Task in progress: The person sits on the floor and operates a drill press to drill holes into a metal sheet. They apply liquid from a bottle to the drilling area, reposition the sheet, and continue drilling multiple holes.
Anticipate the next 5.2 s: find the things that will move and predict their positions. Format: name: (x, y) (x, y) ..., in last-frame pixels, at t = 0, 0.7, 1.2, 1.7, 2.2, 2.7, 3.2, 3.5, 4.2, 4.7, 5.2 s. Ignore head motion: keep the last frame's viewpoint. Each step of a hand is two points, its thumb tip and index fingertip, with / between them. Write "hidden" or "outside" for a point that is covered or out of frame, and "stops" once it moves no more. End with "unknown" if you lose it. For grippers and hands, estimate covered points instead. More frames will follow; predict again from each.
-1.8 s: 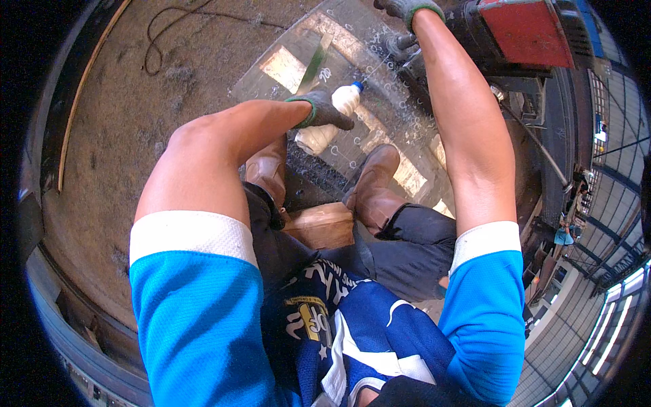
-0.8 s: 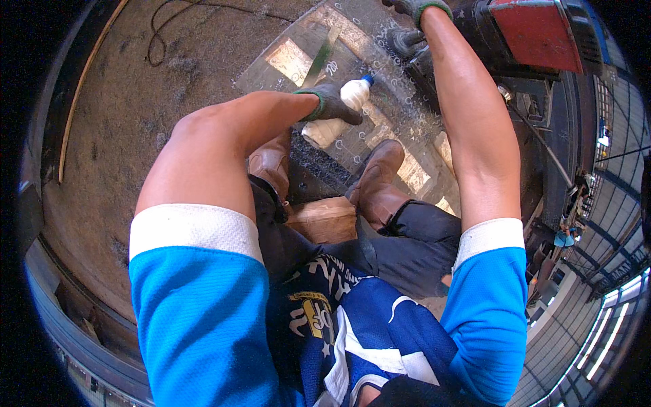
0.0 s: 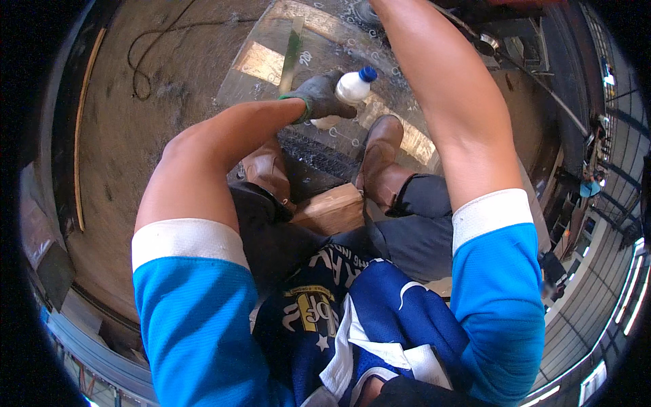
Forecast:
white plastic bottle with blue cap: (347, 94) (338, 123) (338, 123) (338, 123) (338, 123) (338, 123) (338, 123) (338, 123) (338, 123) (338, 123) hidden
flat green metal strip: (291, 56) (298, 47) (312, 36) (324, 26) (335, 18) (172, 33) (286, 101) (216, 109) (227, 72) (215, 76) (213, 55)
drill press feed lever: hidden hidden outside outside (406, 5) (399, 2) hidden hidden hidden hidden hidden
left hand: (353, 114)/(347, 83) (292, 91)/(285, 66) (307, 77)/(292, 64) (300, 80)/(293, 69) (277, 45)/(275, 40) (156, 53)/(153, 48) (267, 119)/(260, 116) (233, 126)/(224, 131) (234, 87)/(231, 91) (221, 92)/(216, 94) (199, 58)/(188, 60)

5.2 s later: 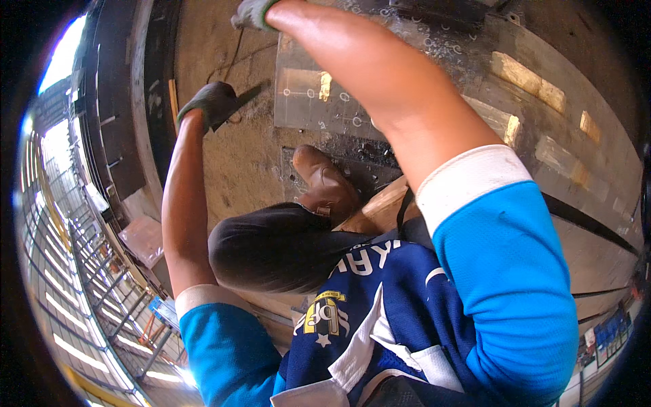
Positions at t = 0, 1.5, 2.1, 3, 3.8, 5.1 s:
flat green metal strip: (245, 99) hidden hidden hidden hidden (338, 97)
left hand: (239, 103)/(233, 106) (390, 107)/(387, 102) (393, 101)/(389, 96) (399, 97)/(395, 91) (402, 94)/(397, 89) (405, 90)/(400, 84)
right hand: (239, 18)/(254, 14) (233, 31)/(252, 15) (239, 27)/(256, 14) (245, 26)/(261, 14) (245, 28)/(262, 14) (259, 27)/(273, 22)

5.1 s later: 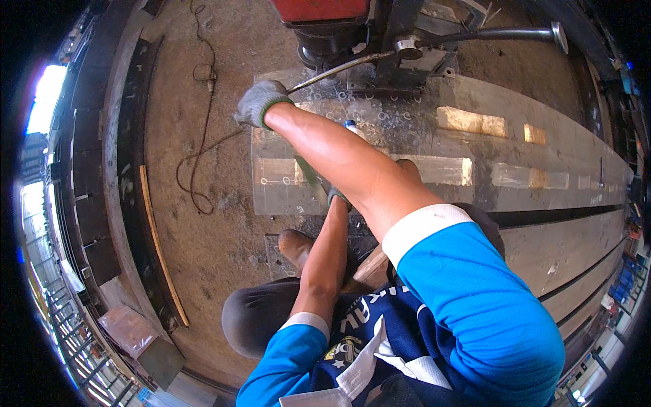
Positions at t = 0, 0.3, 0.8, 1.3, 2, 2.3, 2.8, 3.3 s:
white plastic bottle with blue cap: (356, 132) (355, 127) (364, 163) (367, 161) (363, 160) (362, 160) (359, 160) (392, 138)
left hand: (368, 160)/(363, 156) (368, 158)/(362, 153) (374, 148)/(364, 140) (373, 149)/(358, 137) (368, 158)/(360, 148) (365, 155)/(356, 148) (366, 150)/(351, 143) (396, 138)/(369, 136)
right hand: (238, 115)/(248, 109) (241, 113)/(250, 108) (257, 110)/(262, 106) (261, 109)/(264, 105) (248, 115)/(258, 109) (247, 115)/(256, 109) (292, 136)/(258, 130) (399, 128)/(384, 134)

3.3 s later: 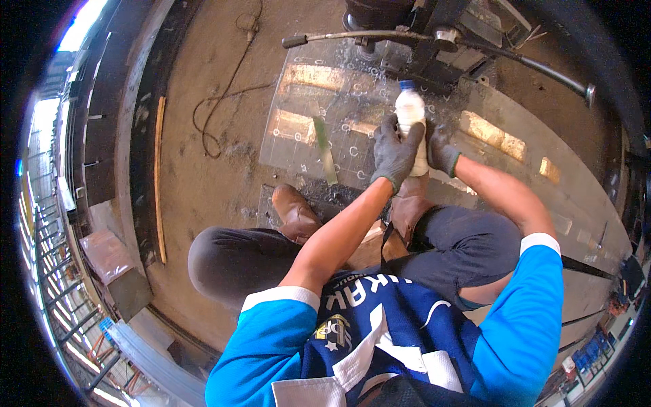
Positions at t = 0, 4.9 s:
left hand: (414, 127)/(389, 119) (310, 104)/(277, 94)

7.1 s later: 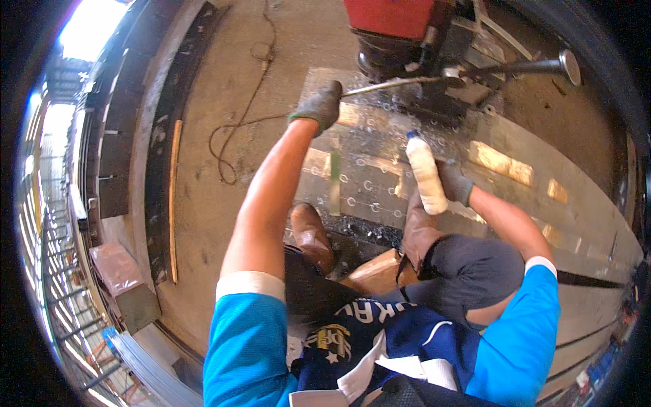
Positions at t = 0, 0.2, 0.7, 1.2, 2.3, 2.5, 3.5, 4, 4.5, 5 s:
left hand: (333, 95)/(333, 90) (335, 97)/(334, 92) (336, 98)/(335, 94) (336, 99)/(337, 94) (340, 95)/(336, 92) (339, 99)/(342, 92) (341, 99)/(343, 93) (343, 103)/(343, 97) stops

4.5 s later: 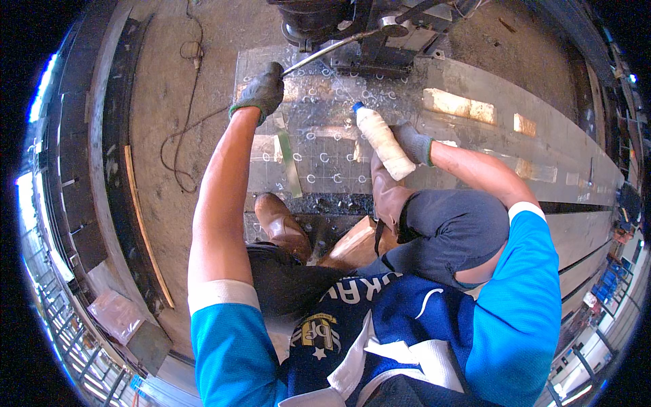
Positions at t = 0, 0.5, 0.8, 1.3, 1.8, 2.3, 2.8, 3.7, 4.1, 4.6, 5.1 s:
left hand: (278, 80)/(277, 73) (280, 81)/(278, 75) (282, 81)/(279, 75) (283, 82)/(279, 75) (283, 82)/(281, 76) (285, 83)/(283, 77) (286, 83)/(285, 76) (288, 87)/(285, 76) (290, 86)/(286, 75) (290, 85)/(288, 76) (292, 86)/(291, 80)

